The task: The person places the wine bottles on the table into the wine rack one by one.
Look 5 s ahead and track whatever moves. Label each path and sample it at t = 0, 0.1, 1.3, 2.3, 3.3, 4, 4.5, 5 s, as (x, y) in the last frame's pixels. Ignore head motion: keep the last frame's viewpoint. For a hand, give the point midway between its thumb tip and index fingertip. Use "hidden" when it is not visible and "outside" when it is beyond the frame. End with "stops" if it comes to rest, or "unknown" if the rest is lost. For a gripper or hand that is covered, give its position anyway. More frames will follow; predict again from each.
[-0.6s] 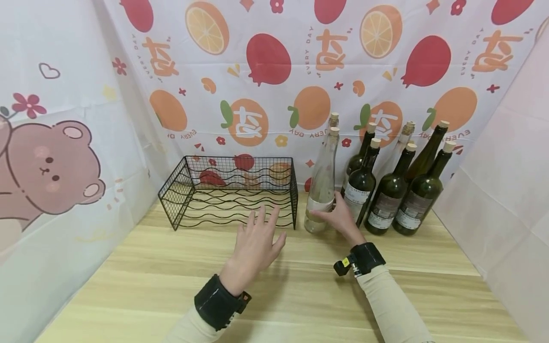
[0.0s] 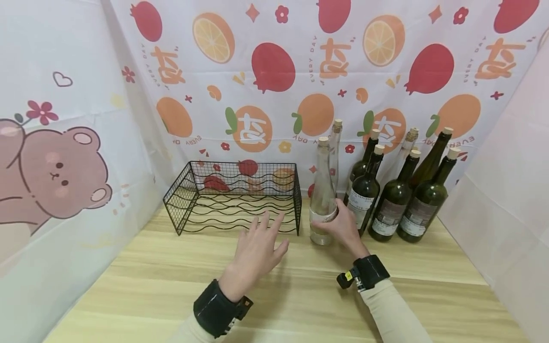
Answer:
clear glass wine bottle with white label: (323, 197) (319, 197) (294, 229) (287, 238) (273, 240) (249, 238) (237, 233) (233, 229)
left hand: (272, 226) (275, 228) (268, 230) (266, 244) (248, 243) (222, 241) (212, 237) (207, 233)
right hand: (306, 212) (305, 212) (303, 231) (290, 238) (297, 238) (303, 236) (303, 247) (304, 253)

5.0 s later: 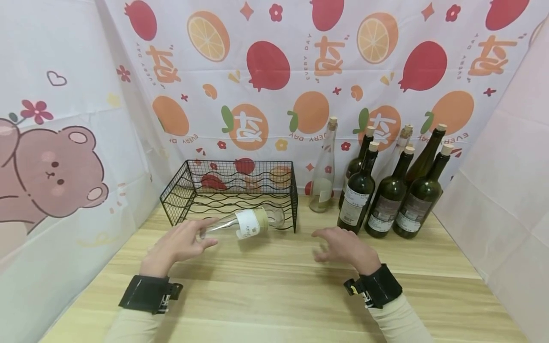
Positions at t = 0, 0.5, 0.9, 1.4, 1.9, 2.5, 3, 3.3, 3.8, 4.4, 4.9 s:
clear glass wine bottle with white label: (229, 227) (227, 221) (223, 219) (215, 217) (205, 210) (198, 209) (197, 209) (196, 208) stops
left hand: (203, 231) (201, 225) (196, 223) (188, 221) (179, 218) (173, 217) (174, 219) (171, 216) (170, 220) (169, 224) (167, 230)

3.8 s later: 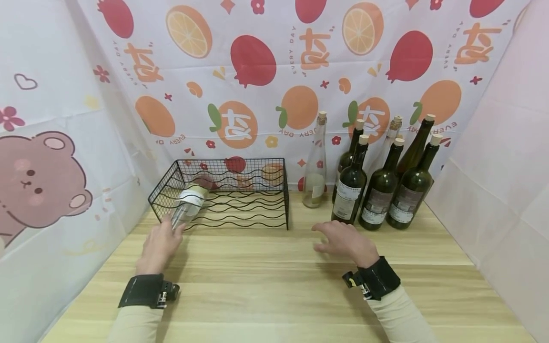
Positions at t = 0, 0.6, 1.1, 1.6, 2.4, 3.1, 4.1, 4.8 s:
left hand: (159, 222) (159, 227) (157, 232) (157, 237) (159, 240) (161, 229) (159, 237) (160, 236)

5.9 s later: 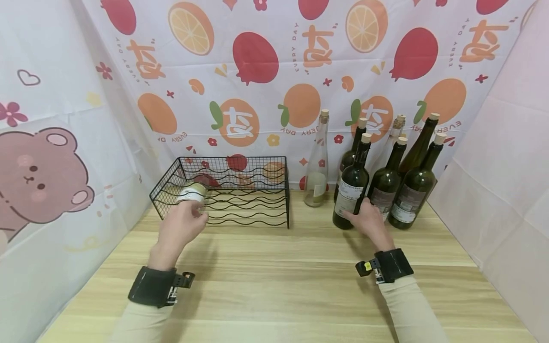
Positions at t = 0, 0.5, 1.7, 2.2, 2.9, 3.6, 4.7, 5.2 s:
dark green wine bottle with white label: (353, 185) (352, 183) (311, 199) (295, 224) (288, 240) (282, 241) (253, 231) (239, 230)
left hand: (189, 210) (214, 207) (238, 222) (242, 225) (250, 240) (254, 245) (220, 231) (207, 229)
right hand: (341, 205) (337, 198) (312, 209) (300, 227) (297, 240) (292, 242) (300, 233) (301, 233)

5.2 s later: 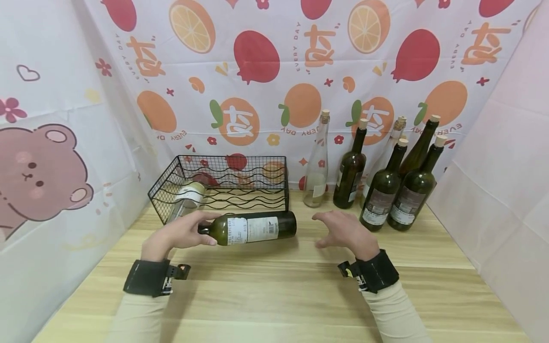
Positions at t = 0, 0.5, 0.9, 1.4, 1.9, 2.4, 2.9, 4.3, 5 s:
dark green wine bottle with white label: (238, 230) (232, 227) (234, 222) (236, 218) (233, 217) (228, 213) (221, 211) (215, 206) (209, 207)
left hand: (205, 229) (197, 230) (200, 225) (199, 222) (197, 221) (191, 218) (185, 218) (178, 216) (175, 219)

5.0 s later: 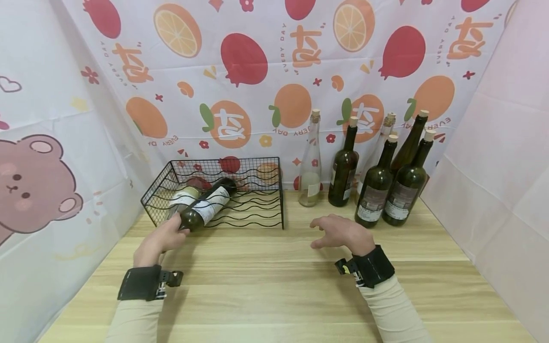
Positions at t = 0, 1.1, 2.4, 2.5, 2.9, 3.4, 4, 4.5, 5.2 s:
left hand: (169, 225) (173, 226) (181, 227) (180, 227) (181, 227) (181, 222) stops

